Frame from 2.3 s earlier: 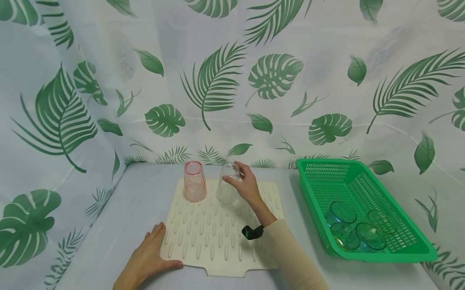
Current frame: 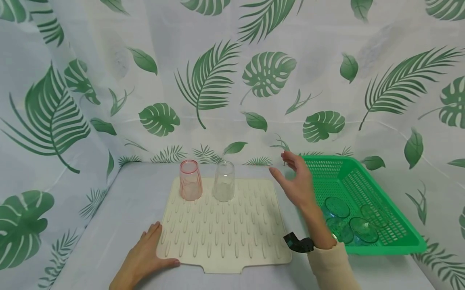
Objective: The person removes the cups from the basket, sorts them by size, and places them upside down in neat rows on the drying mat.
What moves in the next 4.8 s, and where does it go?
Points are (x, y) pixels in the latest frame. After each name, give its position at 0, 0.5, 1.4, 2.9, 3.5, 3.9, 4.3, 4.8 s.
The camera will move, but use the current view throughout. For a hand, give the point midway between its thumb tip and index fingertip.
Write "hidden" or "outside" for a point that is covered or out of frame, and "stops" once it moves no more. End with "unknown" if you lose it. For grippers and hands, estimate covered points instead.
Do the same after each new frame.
small blue glass cup: (334, 209) (334, 209) (334, 209) (333, 210) (334, 204) (335, 198) (335, 190) (320, 187)
right hand: (285, 161) (310, 170) (338, 191) (343, 204) (345, 198) (344, 190) (345, 183) (331, 181)

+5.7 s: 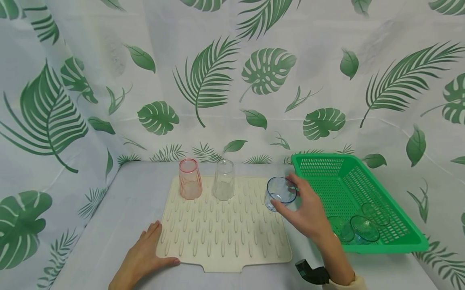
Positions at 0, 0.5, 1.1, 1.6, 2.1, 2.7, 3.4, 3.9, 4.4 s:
small blue glass cup: (280, 193) (264, 200) (255, 204) (246, 212) (242, 217) (240, 216) (240, 216) (233, 213) (236, 212)
left hand: (178, 241) (180, 238) (212, 217) (238, 211) (248, 216) (247, 214) (247, 213) (236, 212) (231, 218)
right hand: (289, 188) (272, 194) (262, 199) (253, 206) (251, 213) (251, 214) (240, 228) (248, 220) (252, 206)

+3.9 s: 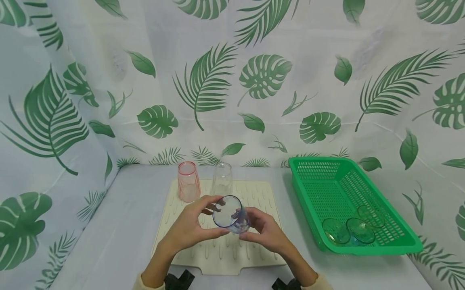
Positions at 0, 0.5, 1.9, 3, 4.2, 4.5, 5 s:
small blue glass cup: (231, 214) (234, 213) (218, 205) (189, 206) (186, 207) stops
left hand: (234, 213) (229, 219) (178, 245) (173, 246) stops
right hand: (246, 222) (250, 208) (227, 199) (196, 199) (193, 197) (198, 193) (218, 186)

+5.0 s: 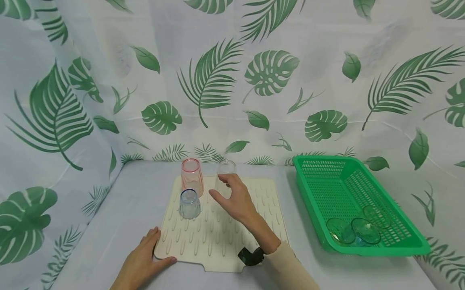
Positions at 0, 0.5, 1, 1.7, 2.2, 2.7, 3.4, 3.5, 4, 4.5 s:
right hand: (222, 184) (252, 176) (275, 174) (315, 181) (338, 188) (344, 206) (344, 223) (345, 223) (346, 226) (347, 221)

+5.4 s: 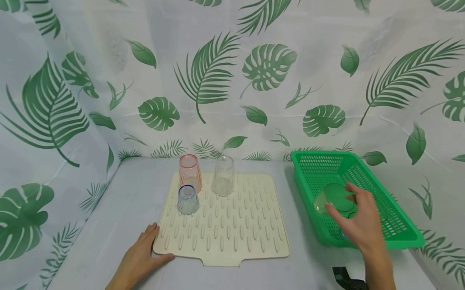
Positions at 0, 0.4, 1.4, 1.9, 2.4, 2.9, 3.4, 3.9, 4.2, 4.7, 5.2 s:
small yellow-green glass cup: (333, 201) (317, 199) (283, 199) (277, 199) (266, 202) (257, 205) (253, 209) (251, 211) stops
right hand: (344, 193) (326, 195) (290, 195) (285, 196) (273, 198) (264, 202) (260, 208) (259, 209) (261, 209) (262, 208) (250, 221)

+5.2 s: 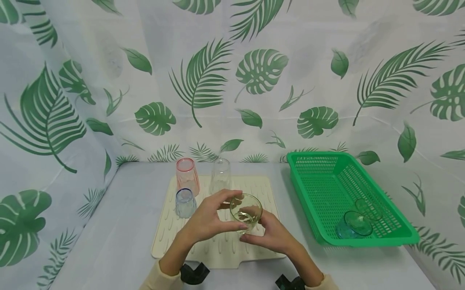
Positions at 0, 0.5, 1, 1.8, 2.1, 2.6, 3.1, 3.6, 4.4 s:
small yellow-green glass cup: (246, 212) (242, 210) (240, 210) (242, 209) (241, 204) (232, 200) (224, 204) stops
left hand: (252, 208) (248, 207) (238, 209) (226, 216) (213, 220) (193, 229) (183, 236) (180, 239) (179, 239)
right hand: (247, 222) (248, 220) (258, 211) (256, 203) (252, 199) (241, 195) (232, 196) stops

